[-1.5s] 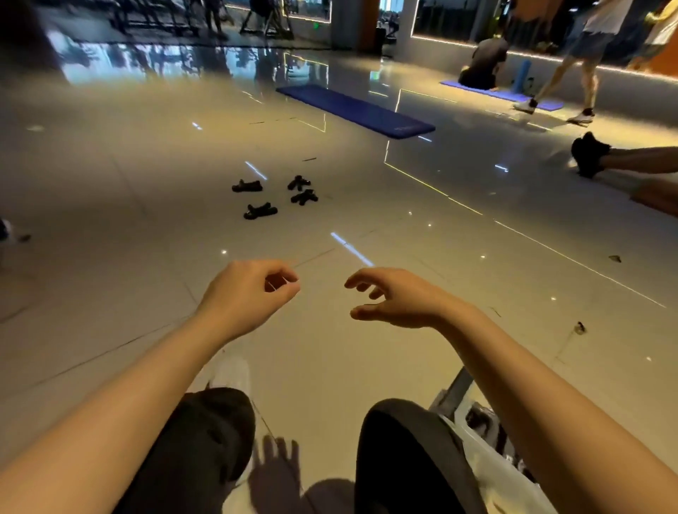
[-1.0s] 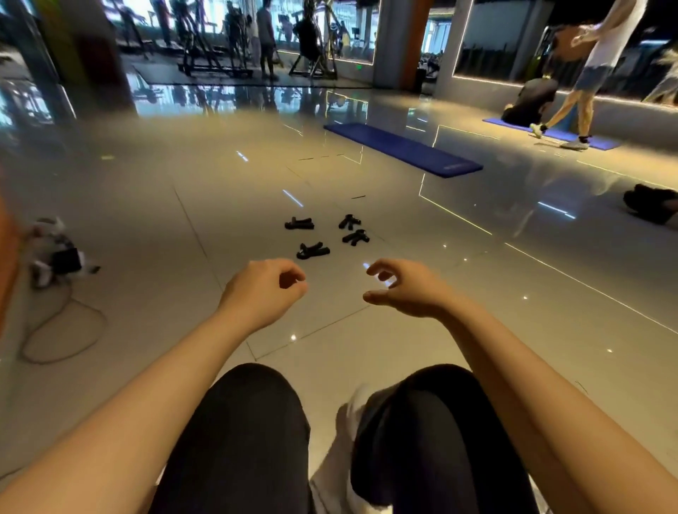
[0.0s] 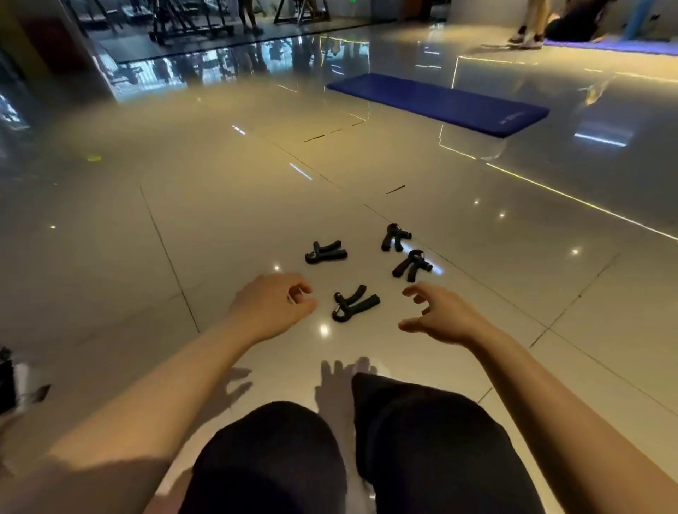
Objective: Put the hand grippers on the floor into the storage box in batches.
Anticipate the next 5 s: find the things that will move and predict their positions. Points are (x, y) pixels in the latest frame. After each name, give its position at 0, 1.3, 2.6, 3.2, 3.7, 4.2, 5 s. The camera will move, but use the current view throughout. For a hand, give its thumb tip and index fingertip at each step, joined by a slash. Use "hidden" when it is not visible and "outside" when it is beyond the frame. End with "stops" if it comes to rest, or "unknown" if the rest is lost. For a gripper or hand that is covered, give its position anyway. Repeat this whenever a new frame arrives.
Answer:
black hand gripper: (325, 252) (325, 252) (312, 284) (313, 267) (305, 266) (310, 262) (322, 259)
black hand gripper: (354, 304) (349, 303) (356, 288) (359, 261) stops
left hand: (316, 296)/(313, 292) (330, 274)/(322, 256) (333, 287)/(334, 265) (323, 275)/(319, 248) (317, 268)/(314, 250) (319, 259)/(319, 244) (329, 270)/(335, 256)
right hand: (397, 324)/(400, 290) (363, 301)/(354, 288) (361, 297)/(360, 280) (348, 264)/(353, 261) (354, 260)/(360, 261) (346, 267)/(351, 263) (348, 266)/(355, 264)

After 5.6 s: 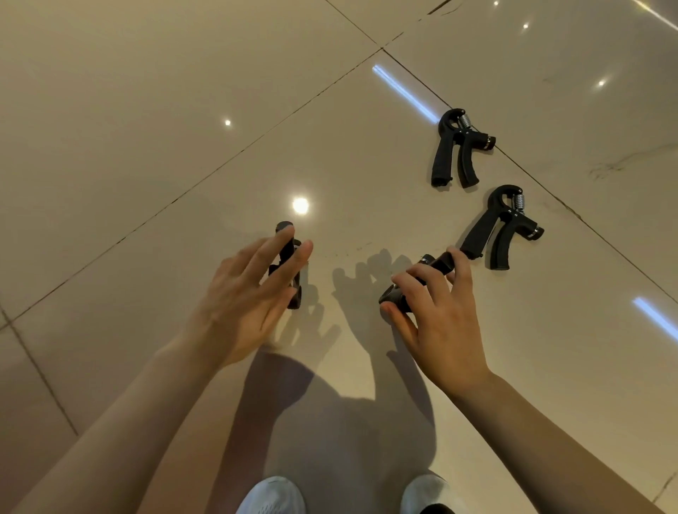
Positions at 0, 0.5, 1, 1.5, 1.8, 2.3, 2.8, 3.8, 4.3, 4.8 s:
black hand gripper: (287, 265) (277, 285) (310, 264) hidden hidden hidden hidden hidden hidden hidden
black hand gripper: (417, 281) (417, 279) (430, 269) hidden hidden hidden hidden hidden hidden hidden
left hand: (289, 282)/(304, 239) (321, 304)/(315, 277) (349, 263)/(353, 232) unknown
right hand: (389, 293)/(400, 276) (395, 286)/(406, 270) (392, 270)/(418, 206) unknown

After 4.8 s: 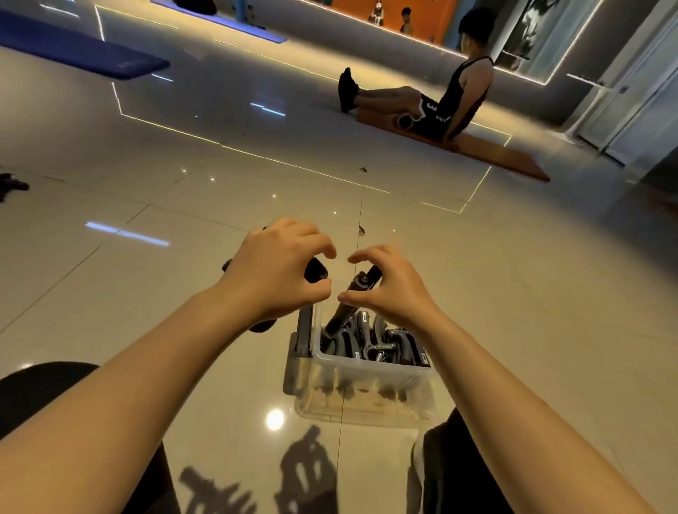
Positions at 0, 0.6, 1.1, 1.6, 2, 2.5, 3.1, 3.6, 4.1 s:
black hand gripper: (291, 286) (427, 326) (516, 314) (448, 309) (405, 311) (385, 297) (371, 282) (378, 283) (427, 268)
black hand gripper: (352, 301) (454, 311) (509, 279) (491, 303) (422, 312) (390, 328) (385, 336) (391, 341) (391, 341)
left hand: (335, 277)/(335, 255) (435, 305)/(417, 298) (504, 285)/(492, 275) (453, 289)/(437, 280) (412, 294)/(401, 286) (395, 290)/(386, 282) (379, 274)/(374, 268) (381, 267)/(372, 264) (427, 263)/(412, 251)
right hand: (338, 294)/(347, 258) (437, 304)/(437, 279) (486, 256)/(488, 234) (474, 289)/(472, 273) (407, 309)/(405, 297) (371, 316)/(380, 312) (381, 326)/(354, 321) (383, 319)/(357, 319) (415, 282)/(393, 261)

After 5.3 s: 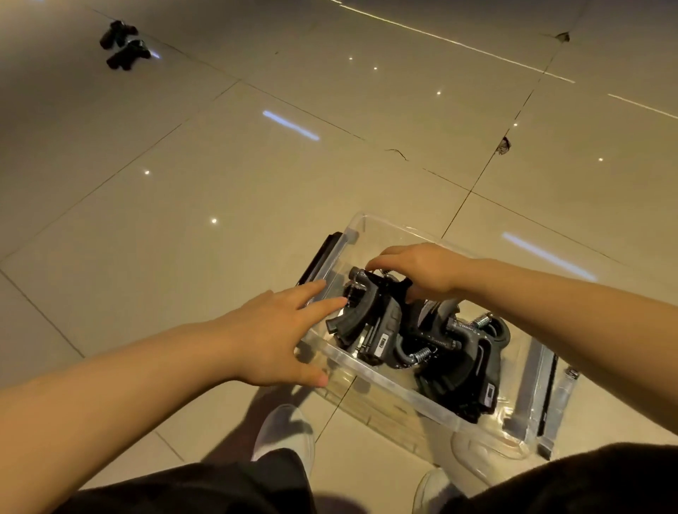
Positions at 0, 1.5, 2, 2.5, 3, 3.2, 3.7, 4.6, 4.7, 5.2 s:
left hand: (335, 379)/(354, 292) (351, 317)/(353, 302) (481, 356)/(489, 321) unknown
right hand: (399, 292)/(365, 261) (430, 311)/(405, 258) (538, 485)/(519, 393) unknown

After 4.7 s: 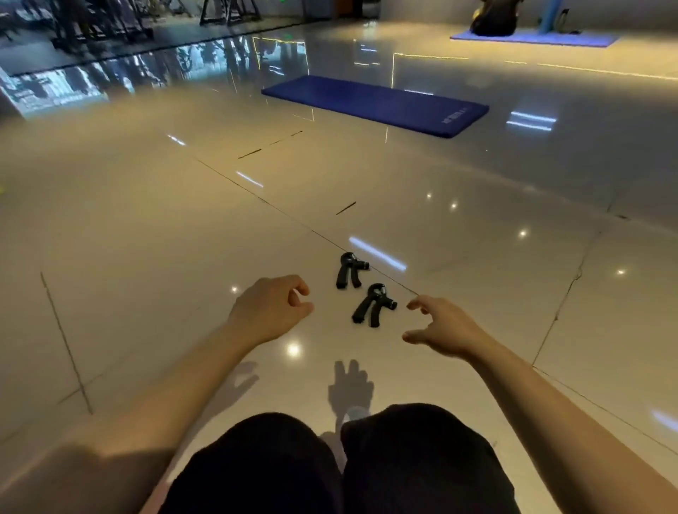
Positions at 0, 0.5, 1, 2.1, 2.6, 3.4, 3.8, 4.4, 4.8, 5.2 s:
black hand gripper: (351, 270) (351, 270) (351, 270) (326, 312) (324, 313) (316, 296) (325, 293) (323, 289) (321, 303) (324, 299)
black hand gripper: (374, 304) (374, 304) (374, 304) (378, 312) (377, 313) (372, 296) (373, 297) (371, 296) (372, 295) (400, 302)
left hand: (313, 301)/(310, 291) (328, 286)/(328, 271) (341, 302)/(346, 279) (327, 344)/(344, 325) (320, 332)/(341, 325) (327, 291)/(327, 272) (340, 294)/(339, 275) (335, 285)/(337, 268) (329, 288)/(333, 266) (344, 283)/(354, 223)
right hand: (402, 335)/(406, 304) (360, 310)/(370, 290) (349, 318)/(352, 305) (366, 333)/(387, 317) (368, 332)/(387, 314) (367, 291)/(375, 279) (362, 296)/(370, 283) (355, 304)/(357, 283) (353, 303)/(358, 273) (365, 307)/(396, 226)

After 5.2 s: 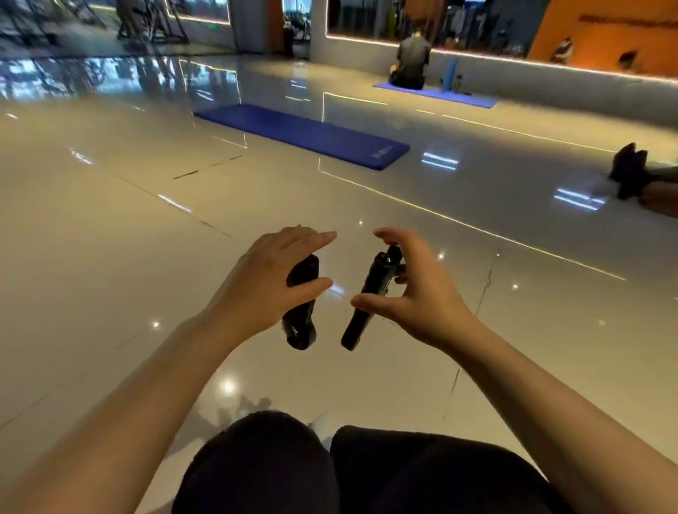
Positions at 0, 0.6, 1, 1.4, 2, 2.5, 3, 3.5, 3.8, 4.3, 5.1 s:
black hand gripper: (301, 302) outside outside hidden hidden hidden hidden hidden hidden hidden hidden
black hand gripper: (372, 297) outside hidden hidden hidden hidden hidden hidden hidden hidden hidden
left hand: (329, 279)/(337, 228) outside outside unknown
right hand: (349, 298)/(371, 230) outside unknown

